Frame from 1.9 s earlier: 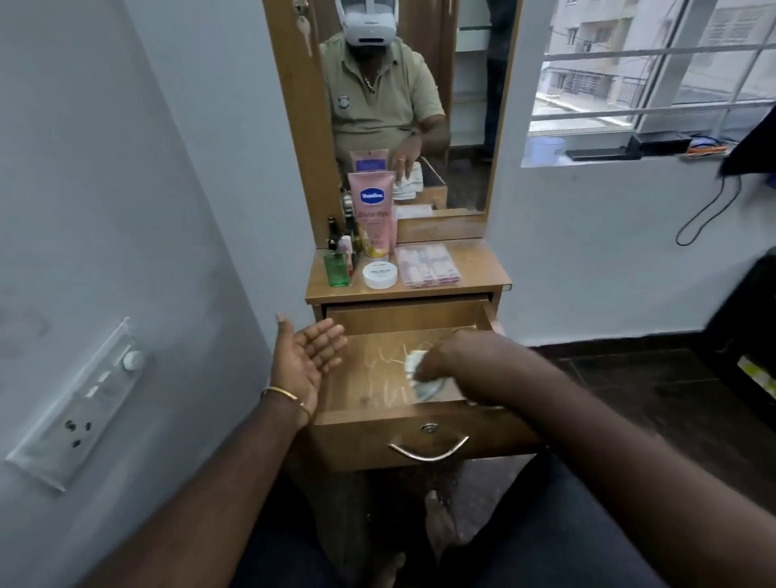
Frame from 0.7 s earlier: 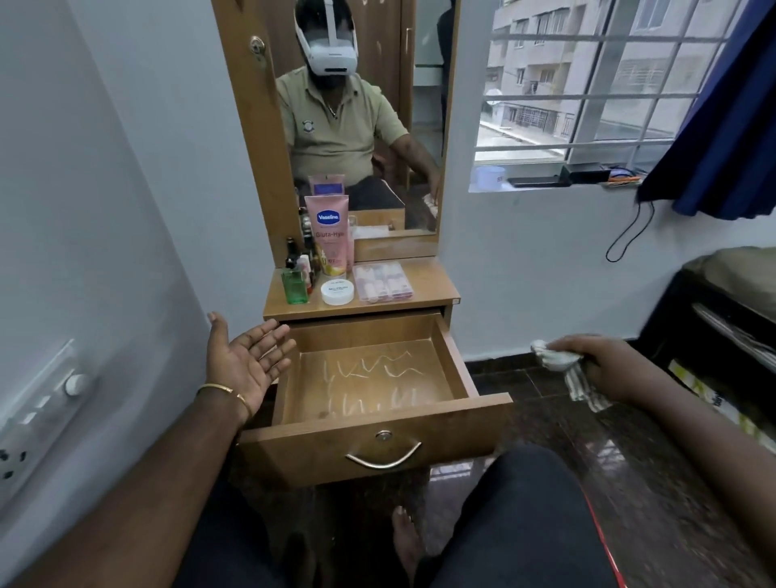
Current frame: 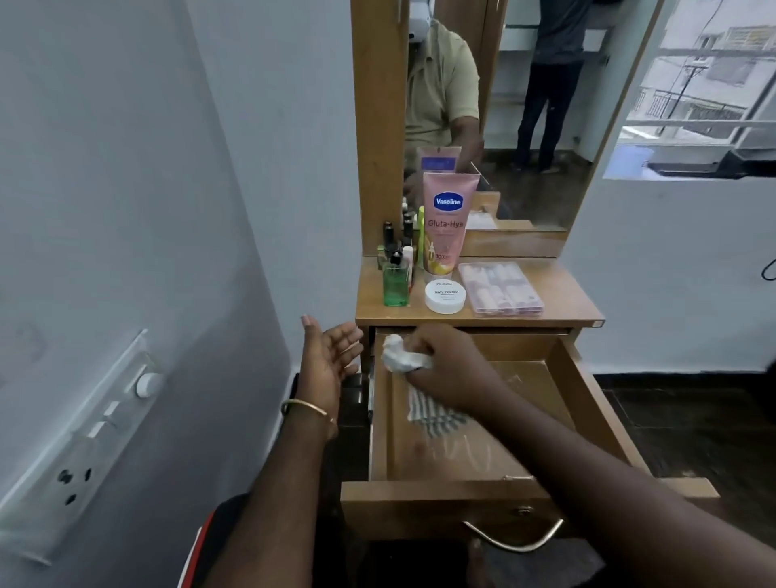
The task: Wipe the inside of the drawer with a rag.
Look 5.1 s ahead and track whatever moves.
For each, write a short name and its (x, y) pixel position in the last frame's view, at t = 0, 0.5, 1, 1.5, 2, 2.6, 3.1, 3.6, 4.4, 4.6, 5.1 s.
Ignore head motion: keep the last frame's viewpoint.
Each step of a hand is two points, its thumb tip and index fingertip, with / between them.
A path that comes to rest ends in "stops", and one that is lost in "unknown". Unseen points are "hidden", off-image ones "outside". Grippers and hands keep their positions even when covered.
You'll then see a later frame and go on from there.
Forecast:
striped white and grey rag: (422, 390) (478, 399) (480, 366) (404, 383) (504, 376) (464, 378) (477, 385) (498, 384) (507, 392) (484, 392) (429, 416)
left hand: (305, 317)/(357, 323) (348, 316)/(380, 324) (367, 318)/(393, 327) (378, 329)/(410, 333) (387, 328)/(415, 336) (390, 327)/(418, 337) (392, 330)/(421, 339) (398, 330)/(426, 340) stops
right hand: (403, 370)/(411, 361) (474, 379)/(449, 375) (490, 375)/(489, 380) (414, 395)/(396, 389) (516, 390)/(499, 373) (426, 389)/(431, 365) (506, 405)/(478, 389) (457, 407)/(464, 385) (530, 407)/(502, 392) (485, 408)/(491, 398) (450, 438)/(431, 411)

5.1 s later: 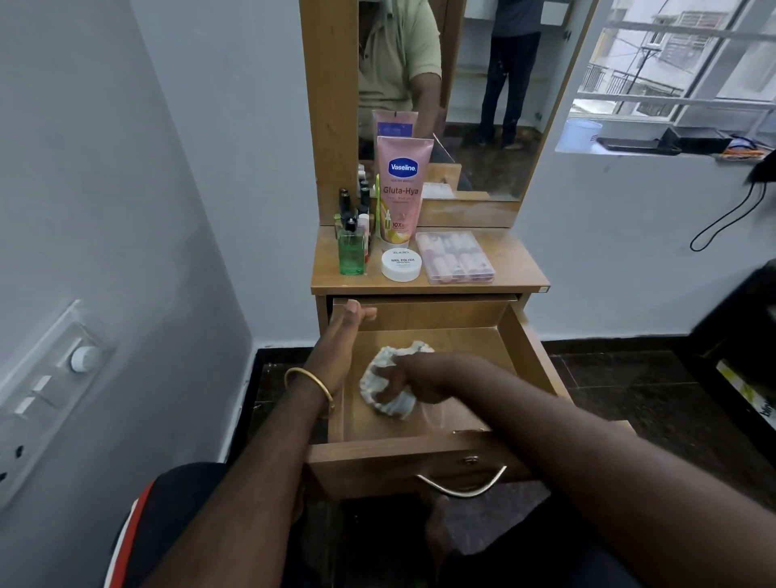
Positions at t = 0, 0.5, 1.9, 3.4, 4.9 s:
striped white and grey rag: (386, 381) (465, 358) (387, 401) (453, 347) (368, 413)
left hand: (351, 296)/(385, 310) (354, 296)/(385, 310) (354, 300)/(385, 310) (361, 301)/(380, 304) (351, 291)/(359, 292)
right hand: (405, 400)/(389, 376) (440, 386)/(447, 368) (425, 417)/(400, 429) (464, 361)/(456, 347) (352, 405)/(357, 381)

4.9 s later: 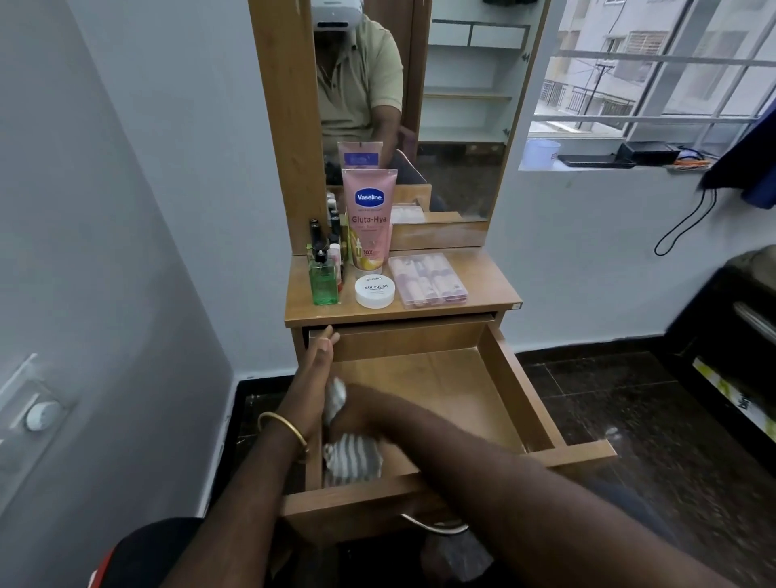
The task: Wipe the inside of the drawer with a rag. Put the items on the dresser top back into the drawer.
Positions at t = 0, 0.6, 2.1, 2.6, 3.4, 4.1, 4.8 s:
striped white and grey rag: (349, 446) (463, 424) (478, 416) (446, 380) (338, 470) (447, 388) (486, 259)
left hand: (322, 324)/(333, 322) (328, 332)/(333, 321) (329, 329)/(333, 322) (310, 334)/(329, 323) (294, 333)/(321, 324) (292, 327)/(330, 325) (375, 310)/(418, 328)
right hand: (331, 440)/(337, 413) (466, 432)/(478, 419) (469, 409)/(478, 396) (441, 367)/(447, 364) (350, 475)/(340, 466) (446, 373)/(424, 364) (495, 250)/(486, 239)

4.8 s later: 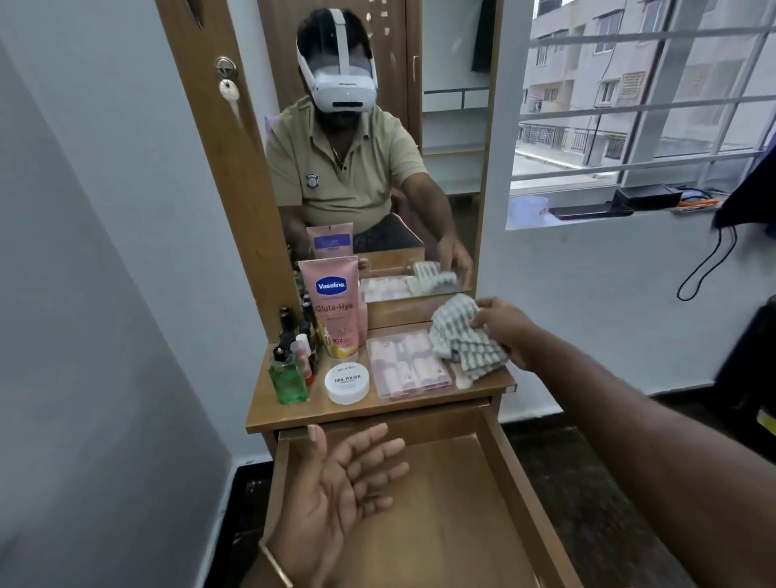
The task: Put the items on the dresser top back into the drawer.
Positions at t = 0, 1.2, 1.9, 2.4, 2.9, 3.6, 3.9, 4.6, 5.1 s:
clear plastic box of pink items: (407, 364) (407, 364) (407, 364) (407, 364) (407, 364) (398, 359) (391, 380) (405, 470) (452, 531)
left hand: (322, 428)/(388, 434) (356, 433)/(406, 448) (345, 428)/(400, 444) (342, 427)/(400, 443) (340, 427)/(400, 443) (378, 424)/(400, 435) (378, 424)/(384, 415) (385, 493)/(389, 463) (413, 514)/(411, 488)
right hand: (479, 326)/(469, 313) (412, 397)/(378, 330) (413, 396)/(375, 331) (415, 397)/(375, 328) (410, 397)/(374, 330) (408, 393)/(372, 323) (405, 416)/(370, 336) (431, 430)/(431, 432) (452, 467)/(442, 436)

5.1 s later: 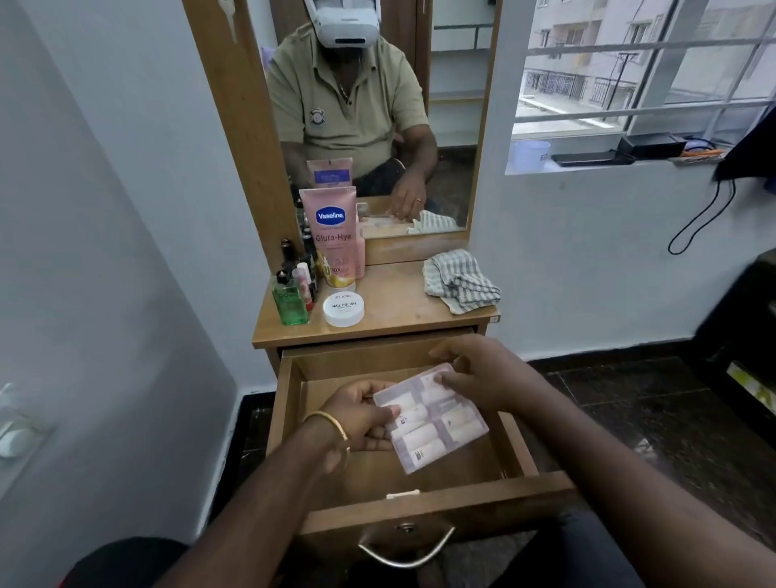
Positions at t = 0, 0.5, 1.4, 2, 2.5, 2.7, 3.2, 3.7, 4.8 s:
clear plastic box of pink items: (430, 417) (447, 459) stops
round white nail polish remover tub: (343, 308) (343, 308) (339, 307) (410, 379) (432, 447) (439, 453) stops
pink Vaseline lotion tube: (333, 235) (333, 235) (333, 235) (333, 235) (333, 235) (333, 235) (331, 241) (404, 316) (406, 378)
left hand: (399, 414)/(399, 395) (423, 442)/(417, 424) (344, 353)/(340, 341) (343, 366)/(352, 348) (350, 368)/(356, 352) (351, 365)/(355, 350) (351, 366)/(353, 346) (336, 342)/(352, 350) (380, 383)/(369, 376)
right hand: (436, 377)/(428, 353) (427, 413)/(428, 412) (333, 317)/(358, 290) (388, 401)/(409, 347) (419, 479)/(425, 417) (383, 368)/(404, 322) (334, 212)/(336, 191) (450, 296)/(453, 298) (448, 388)/(444, 385)

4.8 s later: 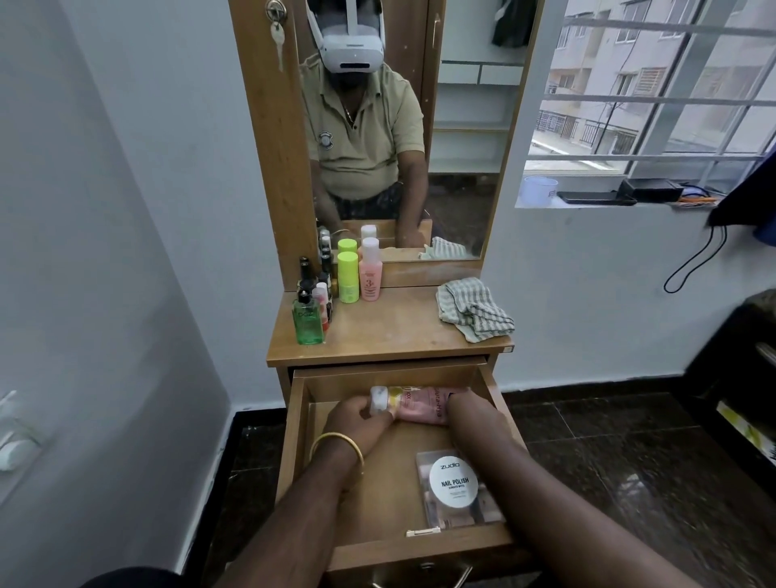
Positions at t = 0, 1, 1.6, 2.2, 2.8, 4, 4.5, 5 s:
small pink bottle with white cap: (370, 270) (362, 267) (424, 375) (439, 438) (467, 436) stops
lime green bottle: (348, 276) (348, 276) (348, 276) (348, 276) (348, 276) (401, 452) (410, 495) (412, 506)
left hand: (394, 408)/(381, 400) (392, 401)/(378, 391) (387, 377)/(400, 388) (409, 403)/(416, 439) (360, 360)/(379, 382) (371, 374)/(392, 437) (390, 399)/(400, 482) (399, 409)/(398, 493)
right hand: (460, 415)/(454, 413) (367, 258)/(367, 244) (442, 345)/(454, 348) (460, 426)/(466, 420) (384, 318)/(397, 291) (390, 417)/(400, 418) (388, 454)/(399, 452) (396, 466)/(403, 466)

